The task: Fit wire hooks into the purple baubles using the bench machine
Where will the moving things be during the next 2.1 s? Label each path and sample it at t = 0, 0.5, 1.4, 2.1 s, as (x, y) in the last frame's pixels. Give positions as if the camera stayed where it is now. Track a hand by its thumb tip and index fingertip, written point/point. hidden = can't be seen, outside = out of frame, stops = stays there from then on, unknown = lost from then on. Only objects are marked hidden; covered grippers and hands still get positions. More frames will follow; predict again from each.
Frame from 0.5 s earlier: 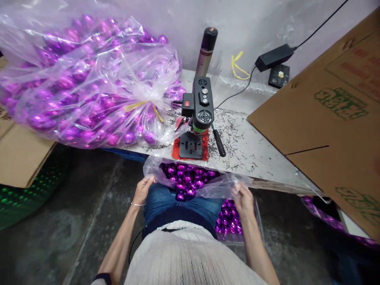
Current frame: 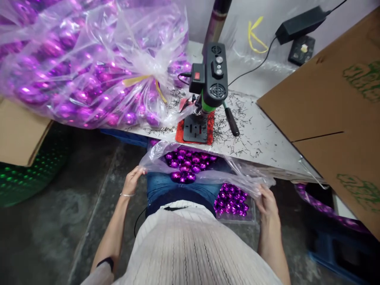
left hand: (144, 168)/(144, 175) (170, 183)/(169, 178) (186, 163)/(186, 164) (171, 175)/(171, 167)
right hand: (254, 182)/(255, 183) (247, 178)/(246, 174) (186, 169)/(183, 171) (203, 169)/(205, 162)

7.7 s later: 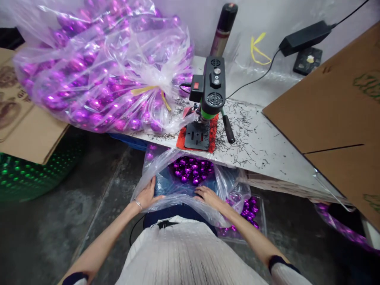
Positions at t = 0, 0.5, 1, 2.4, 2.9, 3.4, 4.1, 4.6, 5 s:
large tied plastic bag of purple baubles: (104, 70) (104, 70) (104, 70) (112, 78) (105, 50) (110, 70) (102, 63) (106, 65) (106, 65)
left hand: (162, 195)/(155, 177) (171, 157)/(166, 150) (181, 178)/(181, 169) outside unknown
right hand: (194, 197)/(193, 193) (204, 154)/(198, 159) (202, 172)/(200, 173) (140, 86)/(157, 78) (154, 64)/(159, 59) (153, 62)/(157, 55) (138, 79)/(146, 69) (143, 138)/(142, 122) (177, 177)/(170, 172)

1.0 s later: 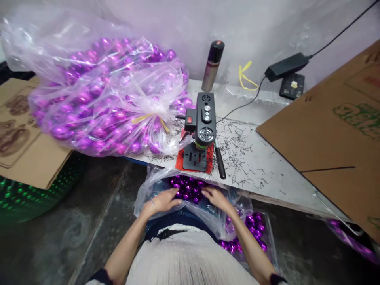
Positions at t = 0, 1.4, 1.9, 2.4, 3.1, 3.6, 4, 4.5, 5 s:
large tied plastic bag of purple baubles: (110, 97) (115, 105) (109, 85) (113, 100) (106, 94) (111, 97) stops
shiny purple bauble: hidden hidden hidden hidden hidden hidden (168, 126) (185, 174) (189, 179)
left hand: (181, 199)/(181, 188) (57, 42)/(42, 49) unknown
right hand: (202, 190)/(200, 190) (140, 112)/(156, 103) (153, 94)/(158, 88) (152, 92)/(155, 86) (139, 106)/(146, 96) (143, 162)/(142, 147) (177, 199)/(170, 193) (195, 187)/(194, 173) (186, 188)/(196, 170)

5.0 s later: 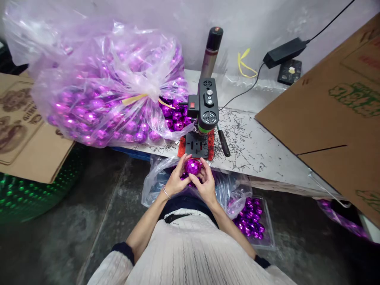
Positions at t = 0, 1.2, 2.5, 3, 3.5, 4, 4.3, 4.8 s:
shiny purple bauble: (192, 167) (244, 193) hidden hidden hidden hidden hidden hidden
shiny purple bauble: hidden hidden (183, 151) (194, 143) (192, 140) (192, 140) (194, 141) (198, 143)
left hand: (194, 177)/(187, 154) (184, 155)/(185, 152) (180, 146)/(183, 146) (200, 148)/(194, 137) (198, 147)/(192, 136) (195, 143)/(191, 136) (198, 145)/(193, 135) (202, 149)/(196, 136)
right hand: (190, 174)/(199, 159) (238, 193)/(249, 189) (218, 181)/(213, 170) (209, 188)/(204, 179) (213, 184)/(209, 175) (214, 185)/(210, 175) (217, 185)/(213, 176) (216, 161)/(233, 147)

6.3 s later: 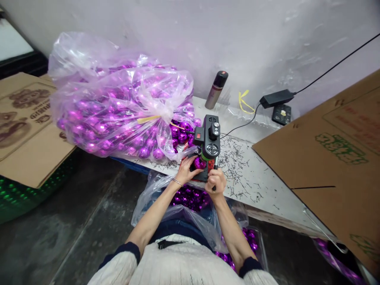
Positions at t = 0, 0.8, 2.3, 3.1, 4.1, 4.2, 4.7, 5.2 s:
black bench machine lever: (214, 182) (223, 181) (231, 176) (221, 181) (225, 181) (230, 175) (223, 180) (223, 180)
shiny purple bauble: hidden (185, 139) (195, 161) (199, 163) (200, 163) (199, 164) hidden hidden
left hand: (202, 169)/(198, 156) (188, 145)/(190, 140) (199, 168)/(192, 155) (202, 171)/(197, 156) (202, 170)/(197, 156) (202, 174)/(197, 158) (186, 168)/(189, 162) (182, 139)/(184, 132)
right hand: (213, 178)/(208, 181) (220, 172)/(212, 180) (224, 164)/(218, 173) (217, 174)/(211, 179) (222, 170)/(214, 177) (224, 166)/(217, 174) (220, 171)/(213, 178) (219, 171)/(212, 179)

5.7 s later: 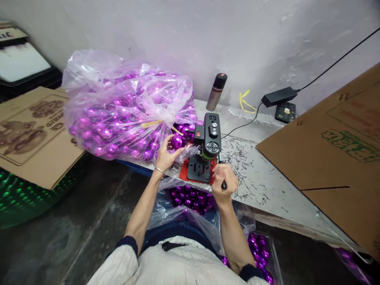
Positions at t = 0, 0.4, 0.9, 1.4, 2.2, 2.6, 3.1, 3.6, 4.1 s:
black bench machine lever: (223, 180) (224, 181) (224, 181) (224, 181) (219, 184) (218, 184) (215, 184) (227, 178) (226, 178)
shiny purple bauble: (176, 142) (189, 164) (198, 163) (202, 164) (201, 165) (201, 165) (202, 164) (189, 168) (195, 163)
left hand: (183, 148)/(175, 135) (192, 168)/(186, 157) (200, 171)/(195, 158) (203, 171)/(200, 157) (204, 172)/(201, 158) (203, 172)/(201, 158) (203, 171)/(201, 157) (193, 175)/(184, 162) (199, 168)/(191, 155)
right hand: (219, 171)/(213, 179) (220, 171)/(213, 178) (219, 171)/(212, 178) (218, 171)/(212, 178) (215, 178)/(210, 181) (216, 179)/(209, 181) (214, 178)/(208, 182) (223, 166)/(217, 177) (221, 168)/(214, 176)

